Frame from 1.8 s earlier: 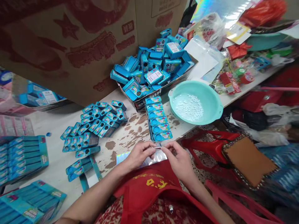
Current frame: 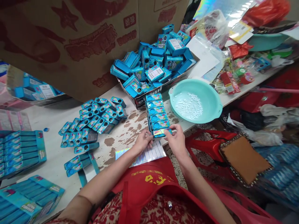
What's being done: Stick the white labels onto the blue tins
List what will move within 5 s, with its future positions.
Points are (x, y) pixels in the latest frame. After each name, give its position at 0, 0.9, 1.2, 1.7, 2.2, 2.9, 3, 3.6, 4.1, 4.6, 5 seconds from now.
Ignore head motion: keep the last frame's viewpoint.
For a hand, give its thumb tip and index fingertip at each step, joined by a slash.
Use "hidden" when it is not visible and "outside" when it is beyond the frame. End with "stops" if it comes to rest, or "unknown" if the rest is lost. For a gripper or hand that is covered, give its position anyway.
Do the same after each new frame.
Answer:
holographic label sheet: (145, 154) (138, 154) (138, 149) (140, 153) (140, 153) (138, 158) (137, 158) (138, 153) (140, 155) (140, 155) (137, 156)
white label strip: hidden hidden (144, 147) (157, 122) (155, 124) stops
white label strip: hidden hidden hidden hidden hidden hidden hidden (138, 150) (149, 130) (156, 117) (155, 118)
left hand: (153, 135)/(150, 134) (135, 144)/(135, 148) (144, 147)/(145, 143) (151, 126)/(153, 125) (151, 127)/(149, 123) (135, 153)/(134, 153) (133, 153)/(130, 156) (132, 145)/(132, 147) (147, 131)/(149, 129) (150, 119)/(150, 119) (133, 155)/(132, 153)

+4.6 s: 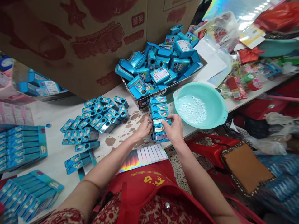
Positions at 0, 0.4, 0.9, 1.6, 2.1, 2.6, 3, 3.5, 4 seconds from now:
white label strip: hidden hidden hidden (147, 138) (157, 114) stops
white label strip: hidden hidden hidden hidden hidden hidden hidden (128, 155) (141, 137)
left hand: (154, 122)/(153, 122) (134, 157)/(133, 156) (128, 151)/(127, 153) (144, 138)/(144, 142) (151, 115)/(150, 113) (148, 122)/(145, 120) (127, 154)/(123, 156) (127, 150)/(124, 152) (140, 140)/(139, 145)
right hand: (164, 120)/(168, 117) (148, 141)/(146, 140) (137, 157)/(133, 152) (152, 135)/(153, 138) (162, 113)/(164, 114) (166, 112)/(169, 112) (132, 155)/(129, 148) (133, 156)/(132, 155) (146, 135)/(148, 138)

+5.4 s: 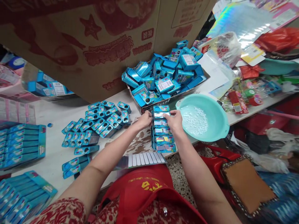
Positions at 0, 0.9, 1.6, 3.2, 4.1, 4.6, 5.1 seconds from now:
display tray of blue tins: (163, 129) (163, 129) (163, 129) (162, 130) (39, 195) outside outside
white label strip: hidden (127, 159) (136, 145) (160, 109) hidden hidden hidden
left hand: (154, 118)/(152, 116) (123, 157)/(123, 158) (135, 148)/(135, 151) (155, 114)/(151, 110) outside/(23, 191) unknown
right hand: (164, 114)/(169, 112) (129, 159)/(126, 156) (139, 142)/(141, 143) unknown

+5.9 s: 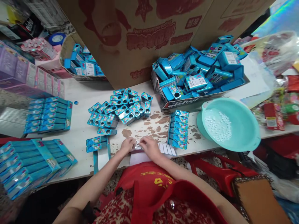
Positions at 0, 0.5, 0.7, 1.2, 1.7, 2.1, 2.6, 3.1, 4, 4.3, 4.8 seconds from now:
holographic label sheet: (152, 152) (154, 158) (154, 158) (154, 158) (154, 158) (151, 157) (154, 153) (154, 154) (158, 155) stops
white label strip: (138, 144) (161, 141) (167, 140) (177, 144) stops
white label strip: hidden hidden hidden hidden hidden hidden hidden (134, 149) (171, 143) (178, 136) (177, 136)
left hand: (136, 139)/(134, 142) (161, 141)/(158, 144) (167, 142)/(164, 144) (174, 141)/(173, 138) (169, 140)/(170, 137) (140, 153)/(140, 150) (136, 148)/(134, 147) (135, 147)/(133, 147) (173, 142)/(171, 142) (175, 135)/(175, 133) (171, 136)/(170, 133)
right hand: (140, 142)/(140, 144) (164, 140)/(165, 141) (172, 141)/(171, 142) (182, 143)/(181, 145) (184, 142)/(186, 144) (170, 141)/(170, 138) (136, 151)/(133, 145) (136, 154)/(133, 152) (176, 142)/(176, 144) (183, 136)/(183, 138) (184, 136)/(188, 136)

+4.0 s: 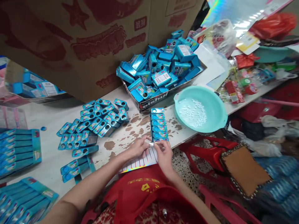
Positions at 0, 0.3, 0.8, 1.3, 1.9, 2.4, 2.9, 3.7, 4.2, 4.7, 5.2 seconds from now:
holographic label sheet: (140, 161) (140, 161) (140, 161) (140, 161) (135, 194) (140, 176) (131, 196) (143, 190) (152, 185) (162, 195) (154, 195)
white label strip: (152, 144) (158, 135) stops
left hand: (151, 143)/(151, 143) (154, 135)/(154, 133) (153, 136)/(151, 133) (147, 142)/(145, 143) (113, 170)/(113, 177) (125, 175)/(116, 164) (115, 197)/(112, 186) (121, 191)/(111, 172) (126, 180)/(127, 175) (160, 201)/(162, 200) (128, 182)/(127, 184)
right hand: (156, 142)/(156, 144) (162, 133)/(163, 135) (164, 133)/(168, 131) (171, 138)/(169, 140) (148, 200)/(144, 192) (165, 189)/(160, 172) (168, 178)/(161, 168) (164, 176)/(164, 166) (173, 170)/(170, 159) (160, 196)/(156, 193) (168, 172)/(168, 171)

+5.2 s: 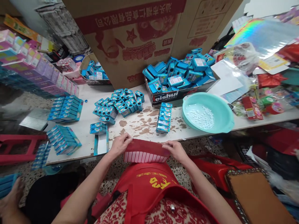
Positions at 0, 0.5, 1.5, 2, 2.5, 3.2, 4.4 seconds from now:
holographic label sheet: (147, 151) (140, 145) (139, 135) (138, 136) (134, 133) (136, 133) (134, 135)
white label strip: hidden hidden hidden (149, 128) (148, 126) (162, 113) (162, 114)
left hand: (131, 139)/(130, 141) (126, 134)/(125, 136) (147, 130)/(147, 133) (147, 129)/(146, 132) (148, 126)/(148, 129) (159, 115)/(160, 114) (143, 129)/(142, 132)
right hand: (162, 146)/(162, 147) (155, 136)/(155, 139) (151, 134)/(151, 129) (150, 136)/(149, 133) (154, 133)/(153, 136) (166, 117)/(167, 119) (147, 135)/(145, 132)

